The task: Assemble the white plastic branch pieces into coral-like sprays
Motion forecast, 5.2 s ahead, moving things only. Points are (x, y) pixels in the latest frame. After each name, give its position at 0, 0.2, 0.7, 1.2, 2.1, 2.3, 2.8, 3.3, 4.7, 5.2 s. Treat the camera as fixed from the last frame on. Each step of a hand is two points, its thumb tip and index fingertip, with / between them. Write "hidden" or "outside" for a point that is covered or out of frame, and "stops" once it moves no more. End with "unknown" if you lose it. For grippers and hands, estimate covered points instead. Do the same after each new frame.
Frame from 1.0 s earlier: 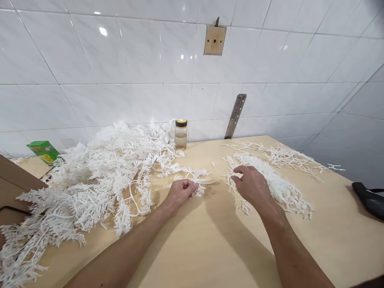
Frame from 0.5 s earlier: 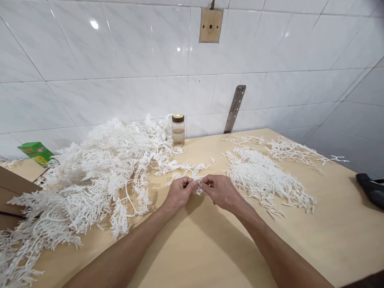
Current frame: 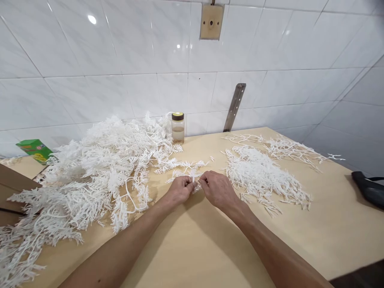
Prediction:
white plastic branch sprig: (189, 174) (190, 175) (189, 174) (187, 176) (189, 173) (190, 173) (186, 171) (185, 170) (184, 170) (195, 181)
left hand: (200, 185)/(193, 191) (198, 186)/(192, 190) (197, 181)/(193, 188) (197, 185)/(190, 191) (196, 178)/(191, 185) (195, 179)/(190, 186) (189, 173)/(184, 180) (192, 175)/(188, 182) (190, 177)/(190, 176) (199, 196)/(205, 197)
right hand: (206, 178)/(204, 183) (224, 176)/(222, 181) (199, 182)/(198, 188) (205, 181)/(205, 186) (198, 182)/(199, 189) (199, 182)/(201, 190) (199, 184)/(197, 188) (195, 184)/(195, 185) (242, 164)/(244, 161) (240, 164)/(240, 162)

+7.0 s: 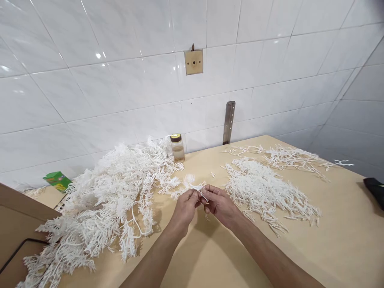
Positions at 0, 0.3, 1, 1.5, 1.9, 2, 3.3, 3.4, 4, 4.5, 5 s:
white plastic branch sprig: (192, 189) (190, 184) (195, 186) (196, 184) (197, 185) (197, 185) (200, 186) stops
left hand: (200, 191)/(200, 200) (196, 185)/(197, 186) (197, 190)/(196, 197) (200, 186)/(198, 193) (202, 188)/(197, 195) (202, 188)/(197, 195) (206, 194)/(201, 203) (207, 195)/(202, 203) (206, 200)/(201, 204) (206, 199)/(200, 203) (206, 195)/(201, 201)
right hand: (202, 191)/(204, 198) (201, 192)/(201, 198) (204, 189)/(202, 189) (202, 190)/(207, 196) (203, 189)/(207, 194) (203, 191)/(207, 196) (207, 195)/(209, 198) (208, 194)/(210, 199) (210, 195)/(212, 201) (221, 187)/(219, 188) (205, 197)/(208, 203)

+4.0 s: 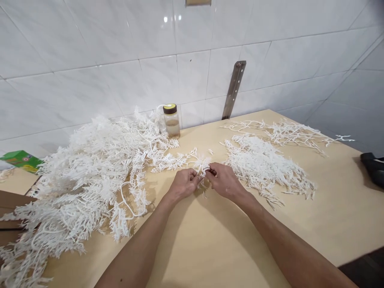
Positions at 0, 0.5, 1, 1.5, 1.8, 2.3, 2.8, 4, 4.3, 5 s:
right hand: (208, 173)/(209, 179) (220, 165)/(217, 165) (203, 176)/(206, 181) (204, 175)/(205, 178) (202, 177)/(204, 177) (201, 178)/(203, 180) (203, 174)/(204, 181) (204, 177)/(203, 179) (211, 175)/(212, 179) (203, 177)/(203, 178)

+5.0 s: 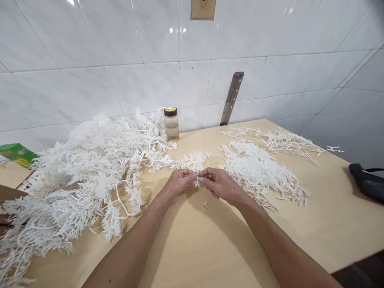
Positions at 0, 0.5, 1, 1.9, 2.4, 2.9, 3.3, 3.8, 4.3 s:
left hand: (202, 174)/(194, 182) (201, 175)/(194, 182) (202, 175)/(195, 183) (202, 176)/(192, 184) (194, 170)/(186, 180) (198, 172)/(192, 182) (199, 172)/(192, 182) (200, 176)/(192, 183) (197, 170)/(191, 181)
right hand: (200, 180)/(200, 182) (198, 182)/(203, 184) (200, 180)/(202, 184) (201, 183)/(201, 186) (230, 163)/(232, 163) (201, 180)/(200, 182) (200, 181)/(200, 186) (203, 185)/(203, 189) (221, 168)/(219, 168)

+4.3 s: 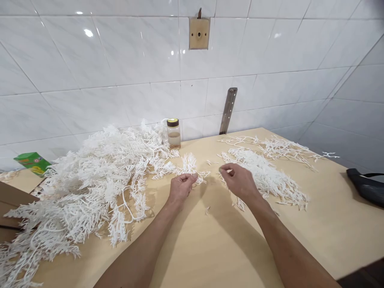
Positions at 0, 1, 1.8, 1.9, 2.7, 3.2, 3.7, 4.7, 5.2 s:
left hand: (199, 173)/(193, 185) (194, 170)/(195, 178) (204, 174)/(200, 185) (204, 174)/(201, 184) (204, 177)/(202, 180) (201, 177)/(198, 182) (198, 180)/(196, 184) (196, 178)/(192, 184) (195, 172)/(194, 178)
right hand: (221, 171)/(220, 172) (226, 171)/(227, 172) (205, 173)/(205, 178) (205, 173)/(205, 178) (204, 178)/(208, 178) (205, 177)/(205, 182) (205, 177)/(203, 182) (200, 178)/(199, 181) (206, 173)/(204, 173)

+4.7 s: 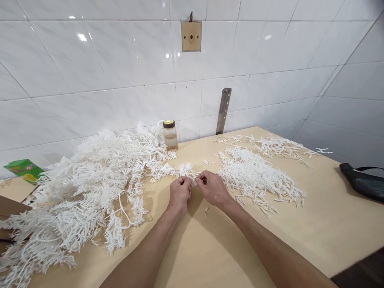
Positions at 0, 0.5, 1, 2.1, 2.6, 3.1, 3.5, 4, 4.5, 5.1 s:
white plastic branch sprig: (187, 173) (184, 171) (184, 171) (192, 175) stops
left hand: (194, 180)/(190, 185) (192, 173)/(191, 179) (194, 175)/(191, 180) (190, 173)/(191, 180) (193, 176)/(193, 179) (195, 177)/(190, 185) (194, 177)/(188, 185) (186, 174)/(182, 182) (193, 176)/(191, 184) (192, 175)/(188, 184)
right hand: (197, 179)/(197, 182) (203, 174)/(201, 174) (194, 179)/(195, 183) (200, 173)/(200, 177) (198, 177)/(199, 181) (200, 176)/(201, 180) (199, 178)/(199, 182) (206, 172)/(205, 175) (205, 173)/(202, 171) (197, 180)/(196, 184)

